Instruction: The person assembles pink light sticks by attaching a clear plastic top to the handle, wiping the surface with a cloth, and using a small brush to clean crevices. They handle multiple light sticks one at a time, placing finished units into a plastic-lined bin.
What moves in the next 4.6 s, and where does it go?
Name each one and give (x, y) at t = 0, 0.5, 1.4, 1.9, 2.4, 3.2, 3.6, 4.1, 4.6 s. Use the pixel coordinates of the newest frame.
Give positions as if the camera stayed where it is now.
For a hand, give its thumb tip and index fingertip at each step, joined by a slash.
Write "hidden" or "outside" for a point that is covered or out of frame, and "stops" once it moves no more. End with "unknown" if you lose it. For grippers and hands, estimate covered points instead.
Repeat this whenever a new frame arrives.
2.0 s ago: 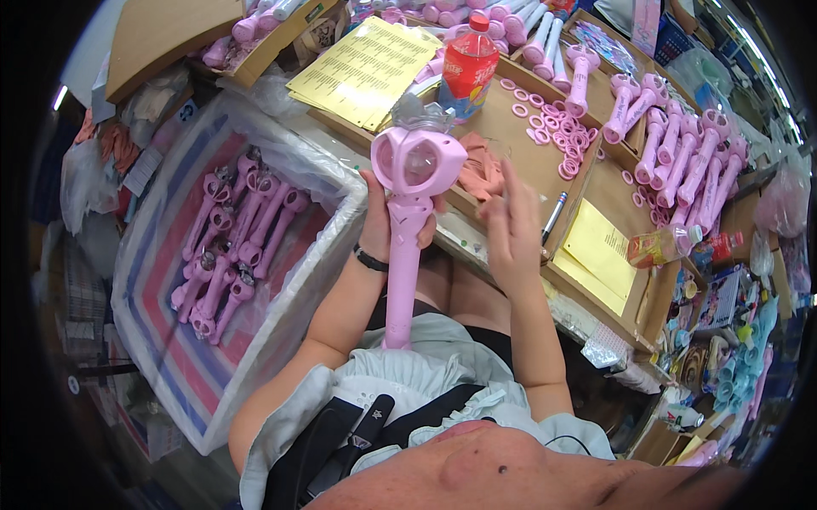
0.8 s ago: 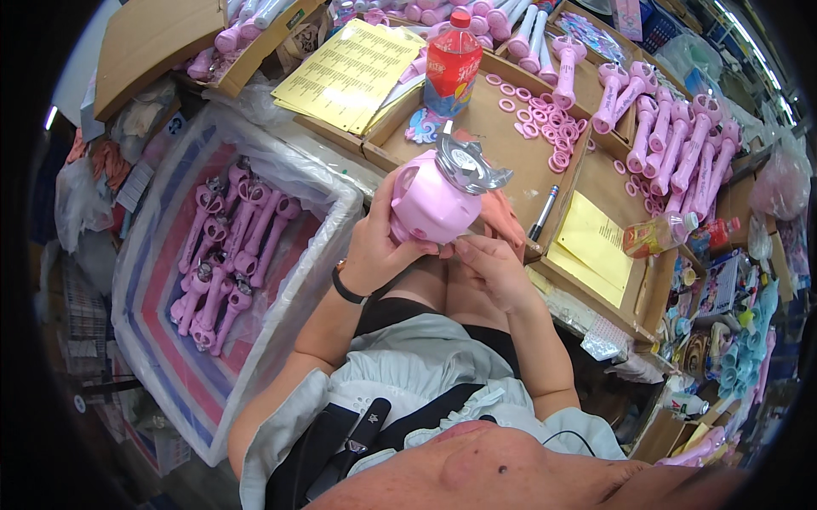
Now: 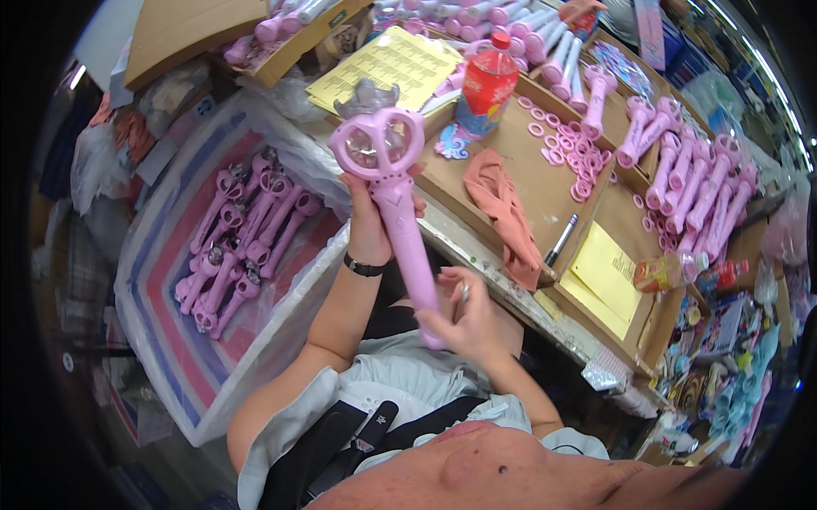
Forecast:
pink light stick with clear crown top: (397, 210) (437, 216) (438, 226) (435, 225) (440, 214) (442, 229) (441, 228) (453, 278) (455, 283)
small white brush: (462, 296) (458, 321) (456, 322) (483, 244) (479, 246) (476, 264) (509, 259) (557, 251) (563, 263)
left hand: (336, 175)/(399, 166) (446, 235)/(450, 201) (450, 237)/(453, 205) (412, 205)/(448, 203) (442, 244)/(437, 198) (438, 259)/(420, 192) (439, 259)/(418, 192) (440, 292)/(456, 244) (452, 301)/(463, 254)
right hand: (425, 307)/(452, 287) (419, 323)/(450, 314) (428, 326)/(448, 315) (478, 243)/(481, 236) (488, 251)/(482, 251) (477, 264)/(473, 253) (475, 265)/(479, 254) (534, 258)/(529, 231) (540, 262)/(535, 255)

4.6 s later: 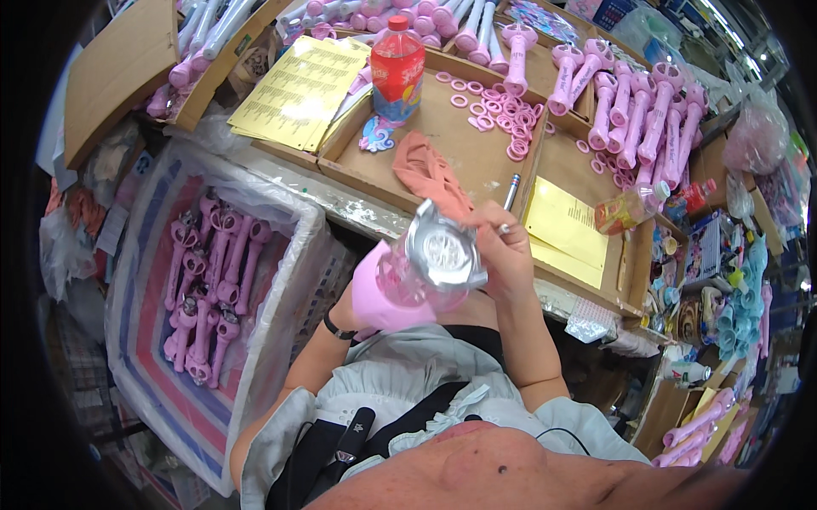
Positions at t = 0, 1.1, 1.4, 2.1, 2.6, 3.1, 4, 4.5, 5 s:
pink light stick with clear crown top: (406, 274) (386, 247) (384, 242) (388, 229) (403, 230) (389, 239) (404, 238) (381, 225) (383, 231)
small white brush: (503, 228) (437, 306) (433, 301) (440, 303) (446, 304) (440, 310) (442, 307) (446, 306) (450, 320)
left hand: (406, 293)/(408, 242) (352, 191)/(341, 173) (322, 197)/(343, 171) (361, 196)/(327, 170) (405, 241)/(405, 199) (333, 217)/(400, 190) (416, 259)/(417, 227) (311, 205)/(335, 174) (315, 219)/(358, 185)
right hand: (478, 233)/(470, 227) (422, 333)/(435, 317) (423, 334)/(429, 315) (419, 315)/(441, 299) (418, 331)/(438, 311) (423, 343)/(438, 320) (429, 342)/(413, 306) (424, 315)/(445, 298) (436, 314)/(459, 305)

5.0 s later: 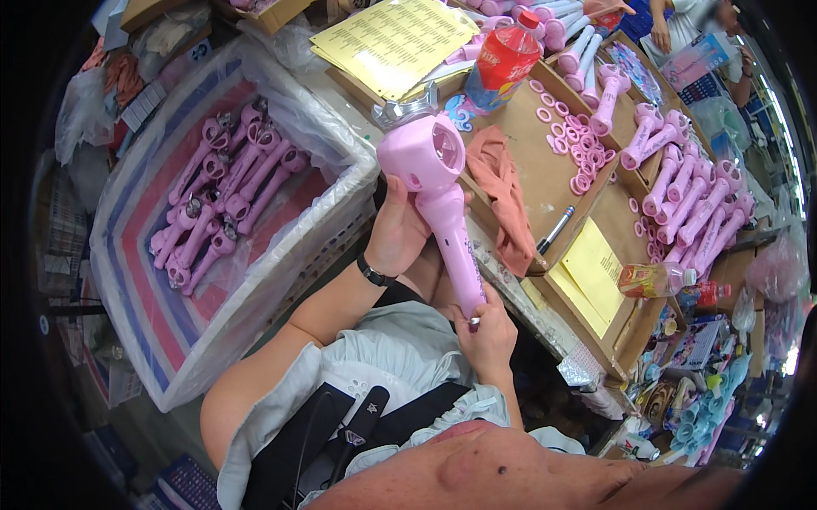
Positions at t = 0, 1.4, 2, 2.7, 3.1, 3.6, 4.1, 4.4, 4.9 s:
pink light stick with clear crown top: (442, 210) (391, 217) (445, 242) (469, 265) (469, 263) (466, 265) (462, 256) (466, 265) (437, 242)
small white brush: (474, 321) (603, 276) stops
thin tan strip tool: (532, 293) (532, 293) (526, 296) (564, 271) (563, 262) (571, 252) (550, 307) (545, 307) (538, 307)
left hand: (387, 173)/(436, 156) (321, 174)/(408, 183) (477, 184)/(497, 200) (505, 220)/(513, 209) (504, 220)/(511, 207) (503, 221)/(512, 208) (498, 224)/(503, 205) (494, 259)/(499, 214) (440, 254)/(439, 180)
right hand: (453, 308)/(480, 309) (598, 281)/(602, 286) (510, 309)/(529, 299) (547, 262)/(564, 259) (547, 248)/(560, 245) (547, 247)/(561, 247) (536, 303)/(541, 300) (529, 301)/(538, 299) (602, 260)/(613, 253)

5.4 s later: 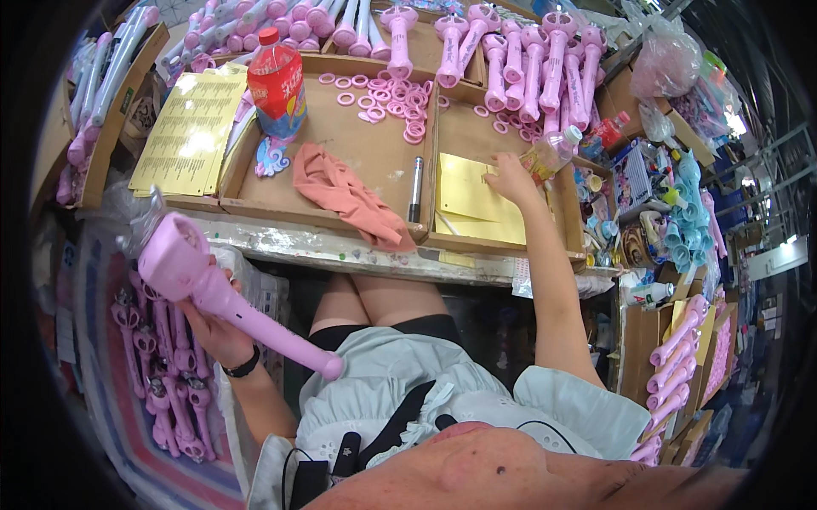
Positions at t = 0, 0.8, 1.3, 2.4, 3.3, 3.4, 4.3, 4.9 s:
pink light stick with clear crown top: (223, 300) (237, 302) (239, 302) (210, 334) (304, 280) stops
clear bottle with yellow label: (549, 154) (462, 135) stops
left hand: (176, 304)/(191, 265) (190, 307)/(222, 259) (189, 305)/(222, 258) (186, 353)/(183, 293) (313, 295)/(280, 259) (318, 293)/(283, 264) unknown
right hand: (487, 173)/(494, 159) (455, 163)/(466, 132) (488, 179)/(493, 164) (555, 167)/(539, 168) (408, 238)/(417, 236) (405, 242)/(410, 240) (396, 244)/(405, 240) unknown

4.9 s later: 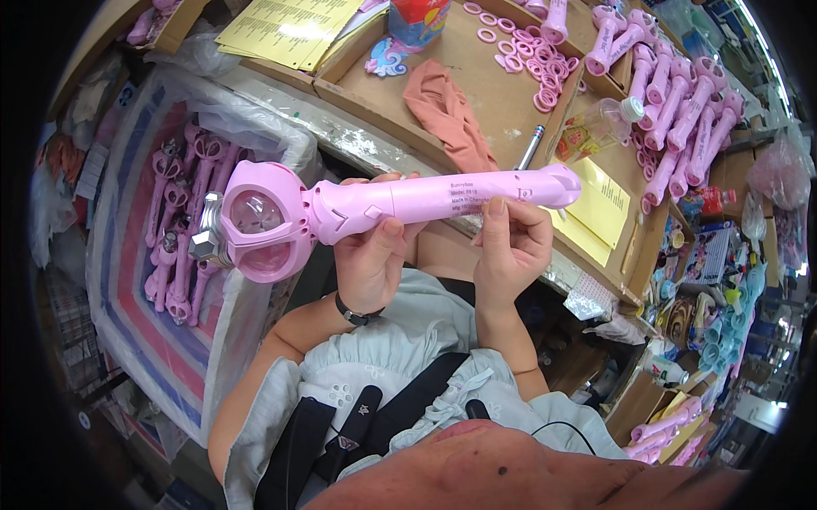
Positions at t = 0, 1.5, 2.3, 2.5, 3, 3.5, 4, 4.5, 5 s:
pink light stick with clear crown top: (383, 204) (383, 202) (383, 201) (383, 200) (385, 198) (381, 227) (328, 168) (412, 73) (428, 90)
left hand: (395, 223)/(365, 178) (389, 220)/(363, 178) (389, 220)/(362, 175) (389, 221)/(363, 176) (389, 220)/(363, 175) (408, 246)/(360, 197) (353, 196)/(336, 121) (408, 140)/(390, 91) (377, 133)/(448, 156)

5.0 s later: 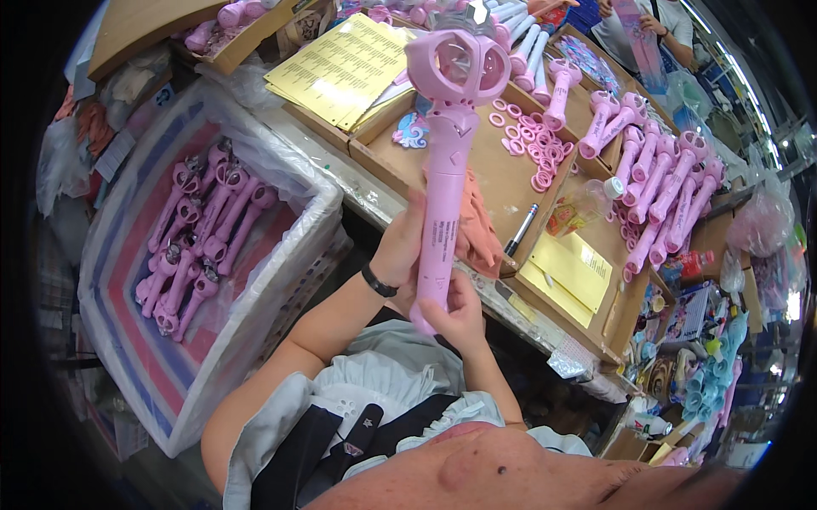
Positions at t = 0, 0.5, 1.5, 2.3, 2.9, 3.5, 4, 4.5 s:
pink light stick with clear crown top: (448, 166) (496, 187) (565, 179) (604, 119) hidden hidden hidden hidden
left hand: (406, 196)/(457, 223) (481, 283)/(484, 228) (454, 168)/(470, 158) (342, 279)/(348, 263) (293, 327)/(294, 328) (178, 287)/(188, 290) (181, 273)/(188, 272) (191, 272)/(185, 277)
right hand: (421, 301)/(430, 273) (424, 303)/(441, 279) (522, 315)/(522, 288) (607, 115)/(604, 118) (577, 127)/(586, 106) (262, 280)/(268, 270) (258, 282)/(268, 277) (249, 283)/(263, 278)

